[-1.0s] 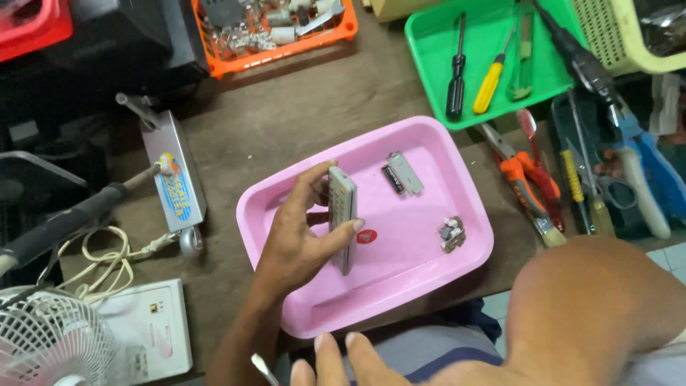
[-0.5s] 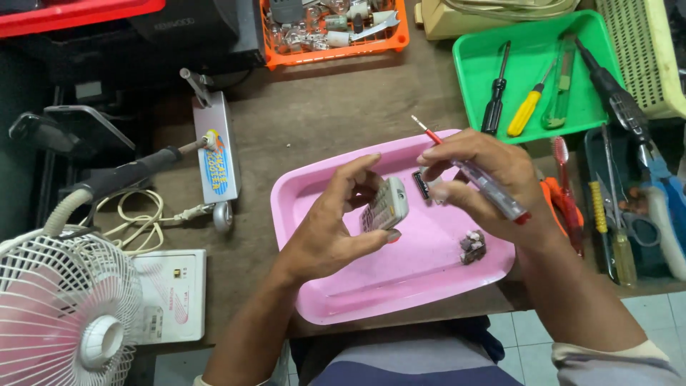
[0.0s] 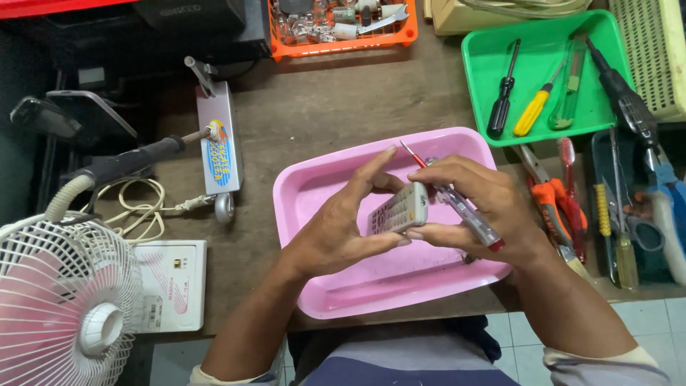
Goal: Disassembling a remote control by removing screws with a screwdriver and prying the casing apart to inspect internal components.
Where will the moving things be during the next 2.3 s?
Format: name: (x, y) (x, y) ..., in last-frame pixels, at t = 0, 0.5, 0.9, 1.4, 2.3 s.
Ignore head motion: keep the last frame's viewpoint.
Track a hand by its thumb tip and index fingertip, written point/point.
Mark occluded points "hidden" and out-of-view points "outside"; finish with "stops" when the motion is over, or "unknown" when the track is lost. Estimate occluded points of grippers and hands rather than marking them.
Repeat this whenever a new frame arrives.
light gray remote control: (398, 211) (423, 165) (439, 155) (432, 160) (374, 173)
clear tester screwdriver with red cap: (454, 199) (508, 158) (521, 133) (512, 137) (466, 158)
left hand: (403, 239)/(392, 149) (360, 204)/(358, 177) (368, 226)/(342, 227) (389, 230)/(371, 185) (312, 200)/(314, 173)
right hand: (410, 232)/(413, 178) (461, 171)/(479, 123) (503, 132)/(491, 108) (496, 128)/(473, 114) (448, 163)/(430, 140)

